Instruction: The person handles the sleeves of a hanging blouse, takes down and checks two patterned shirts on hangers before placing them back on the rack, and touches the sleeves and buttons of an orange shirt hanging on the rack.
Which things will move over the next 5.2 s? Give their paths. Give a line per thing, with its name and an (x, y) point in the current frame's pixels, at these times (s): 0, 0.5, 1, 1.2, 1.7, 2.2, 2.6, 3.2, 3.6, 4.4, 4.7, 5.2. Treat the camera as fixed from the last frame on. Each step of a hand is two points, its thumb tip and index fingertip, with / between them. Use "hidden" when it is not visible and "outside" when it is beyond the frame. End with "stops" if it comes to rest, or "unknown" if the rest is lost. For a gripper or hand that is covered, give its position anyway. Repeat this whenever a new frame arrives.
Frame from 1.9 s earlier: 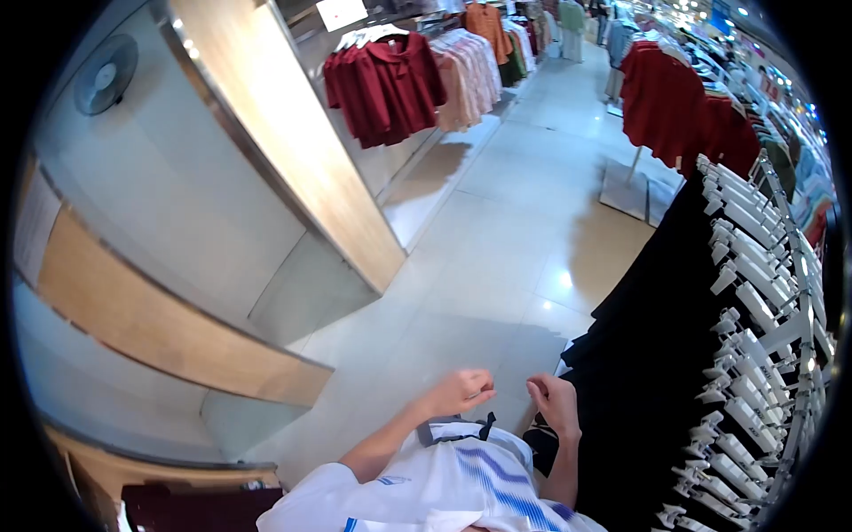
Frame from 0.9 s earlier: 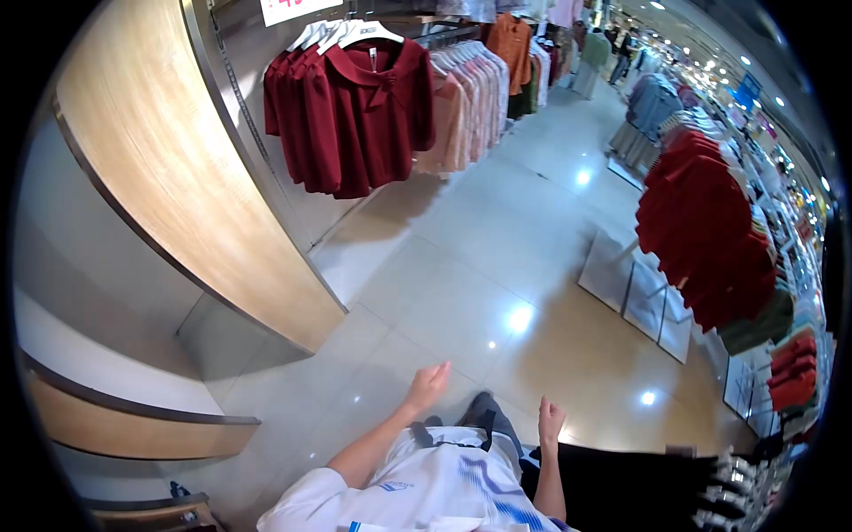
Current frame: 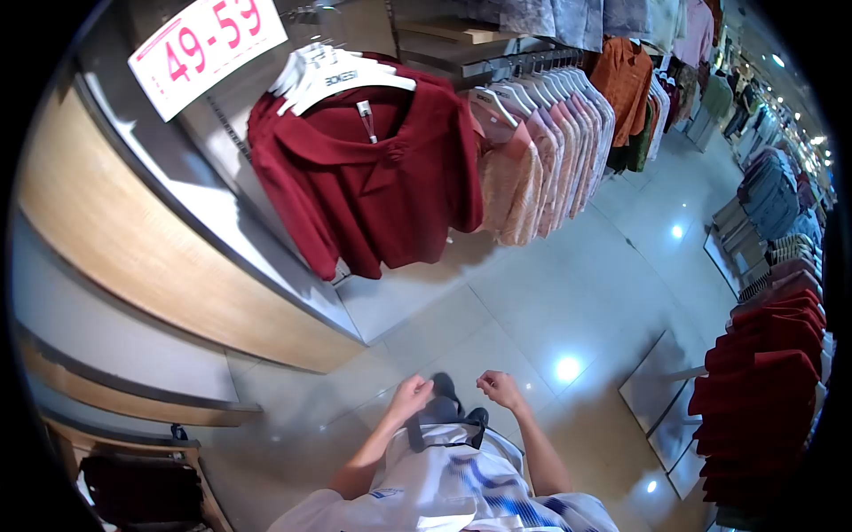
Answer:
dark red blouse with rosette: (377, 180) (377, 180) (378, 196) (370, 192) (384, 179) (389, 172) (387, 167) stops
left hand: (432, 382)/(428, 391) (445, 280)/(439, 290) (424, 273)/(420, 282) (442, 272)/(437, 281) (493, 251)/(484, 247) (493, 237)/(486, 239) (474, 235)/(467, 238) (470, 257)/(464, 240) (456, 219)/(455, 218) (468, 234)/(456, 210) (454, 241)/(450, 230) (440, 211)/(442, 203)
right hand: (481, 380)/(482, 383) (480, 249)/(491, 234) (478, 217)/(478, 210) (491, 215)/(485, 215) (501, 240)/(493, 229) (511, 227)/(503, 222) (487, 257)/(490, 232) (487, 246)/(484, 241) (498, 202)/(488, 210) (483, 199)/(475, 213) (483, 207)/(479, 220) (503, 192)/(488, 194)

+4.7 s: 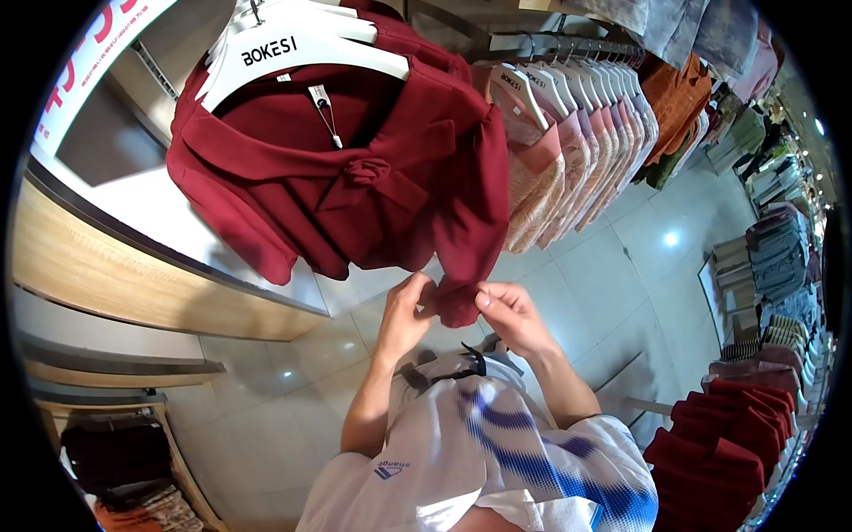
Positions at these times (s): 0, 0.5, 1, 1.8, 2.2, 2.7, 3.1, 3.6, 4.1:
left hand: (432, 301)/(430, 287) (417, 277)/(421, 266) (407, 268)/(415, 279) (406, 302)/(391, 300) (438, 317)/(419, 306) (415, 290)/(402, 297) (451, 320)/(440, 316) (327, 258)/(314, 250) (368, 304)/(371, 311)
right hand: (480, 294)/(469, 311) (514, 259)/(492, 258) (513, 272)/(492, 270) (515, 299)/(504, 295) (480, 312)/(485, 309) (465, 316)/(461, 305) (515, 277)/(505, 254) (518, 270)/(510, 248) (500, 273)/(506, 244)

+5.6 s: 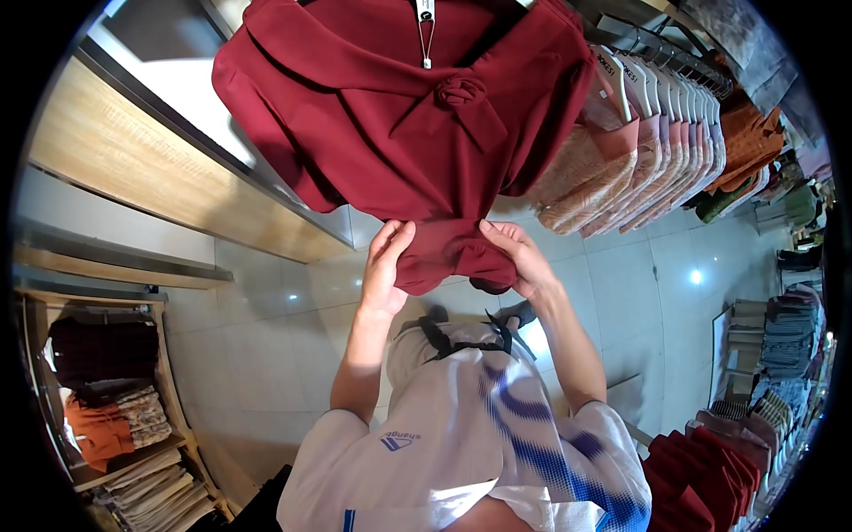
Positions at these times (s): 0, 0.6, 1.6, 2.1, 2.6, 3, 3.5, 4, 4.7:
dark red blouse with rosette: (419, 133) (409, 139) (420, 127) (420, 116) (428, 124) (422, 122) (432, 133) (428, 131) (430, 115)
left hand: (410, 224)/(413, 227) (311, 213)/(333, 198) (439, 221)/(440, 202) (431, 152)/(424, 165) (400, 149)/(391, 172) (372, 157)/(369, 172) (355, 225)/(359, 217) (364, 258)/(359, 254) (344, 196)/(337, 182)
right hand: (484, 221)/(469, 233) (501, 300)/(482, 288) (493, 213)/(469, 207) (513, 235)/(511, 231) (522, 236)/(509, 218) (531, 229)/(511, 216) (545, 226)/(529, 219) (550, 223)/(541, 217) (536, 231)/(531, 219)

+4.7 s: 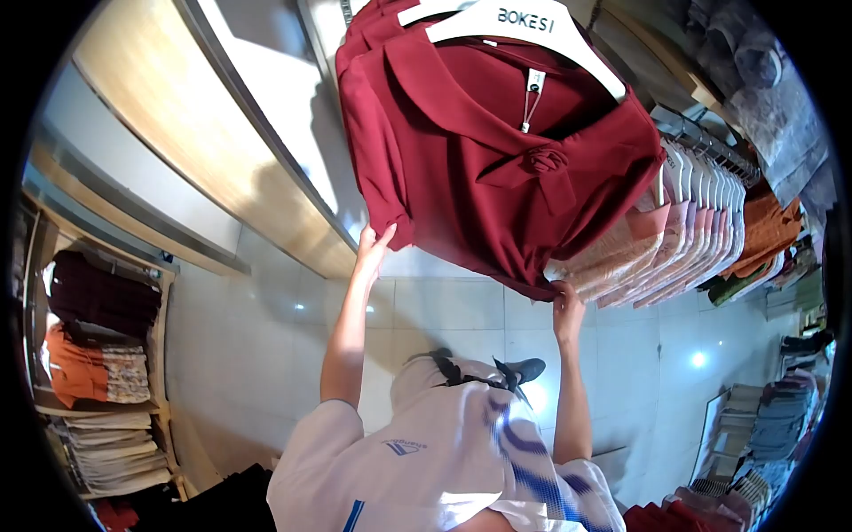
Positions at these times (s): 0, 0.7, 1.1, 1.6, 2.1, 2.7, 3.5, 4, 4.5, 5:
dark red blouse with rosette: (490, 170) (475, 164) (480, 165) (478, 166) (477, 165) (475, 167) (476, 160) stops
left hand: (396, 226)/(392, 212) (437, 318)/(435, 283) (451, 312)/(442, 268) (426, 287)/(421, 268) (410, 246)/(422, 237) (392, 239)/(410, 231) (388, 239)/(411, 227) (382, 241)/(412, 231) (382, 243)/(411, 233) (388, 244)/(413, 234)
right hand: (562, 294)/(559, 282) (456, 308)/(460, 298) (470, 303)/(491, 318) (495, 272)/(494, 292) (499, 256)/(486, 248) (505, 258)/(490, 248) (490, 282)/(491, 250) (481, 290)/(483, 270) (475, 300)/(478, 272) (473, 296)/(483, 277)

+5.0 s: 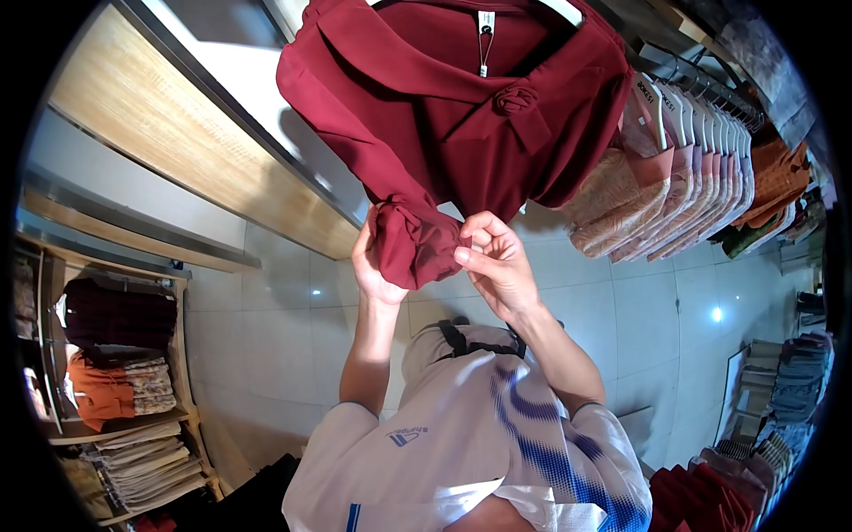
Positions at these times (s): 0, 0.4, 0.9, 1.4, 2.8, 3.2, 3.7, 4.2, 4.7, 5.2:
dark red blouse with rosette: (455, 114) (455, 116) (454, 119) (450, 123) (448, 135) (459, 129) stops
pink patterned collared shirt: (619, 189) (619, 189) (619, 189) (619, 189) (619, 189) (619, 189) (619, 189) (617, 172) (681, 181) (738, 205)
left hand: (370, 212)/(393, 198) (373, 219)/(389, 198) (393, 255)/(384, 253) (327, 246)/(314, 242) (366, 267)/(377, 263) (364, 244)/(372, 234) (365, 236)/(372, 236) (456, 281)/(462, 287) (628, 280)/(623, 271) (680, 259)/(680, 268)
right hand: (459, 254)/(468, 233) (471, 237)/(471, 227) (468, 253)/(470, 236) (442, 275)/(441, 262) (535, 220)/(528, 214) (544, 236)/(541, 228) (548, 253)/(555, 251) (590, 240)/(598, 236) (640, 241)/(632, 241) (718, 258)/(718, 250)

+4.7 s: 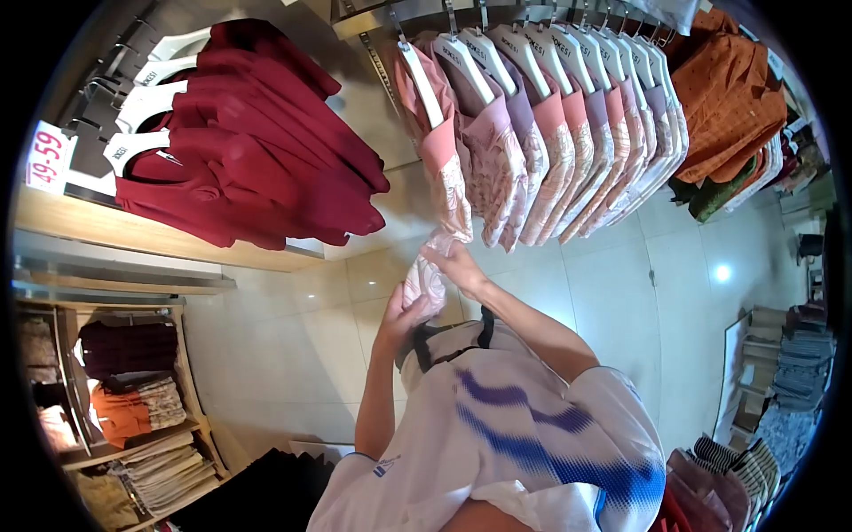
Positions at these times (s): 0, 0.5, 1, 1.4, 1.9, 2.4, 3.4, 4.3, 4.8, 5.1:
pink patterned collared shirt: (442, 166) (475, 184) (491, 191) (465, 190) (444, 187) (441, 185) (425, 173) (428, 169) (512, 233) (550, 217)
left hand: (422, 295)/(422, 284) (448, 274)/(450, 286) (470, 286)/(473, 277) (434, 276)/(433, 265) (411, 254)/(418, 250) (409, 247)/(415, 254) (419, 272)/(413, 281) (450, 316)/(446, 313) (412, 244)/(380, 226) (431, 255)/(431, 243)
right hand: (425, 250)/(424, 250) (503, 270)/(512, 255) (487, 297)/(487, 286) (499, 244)/(486, 251) (477, 245)/(464, 253) (496, 240)/(480, 231) (470, 262)/(468, 250) (458, 138)/(474, 121) (642, 223)/(639, 186) (733, 224)/(732, 168)

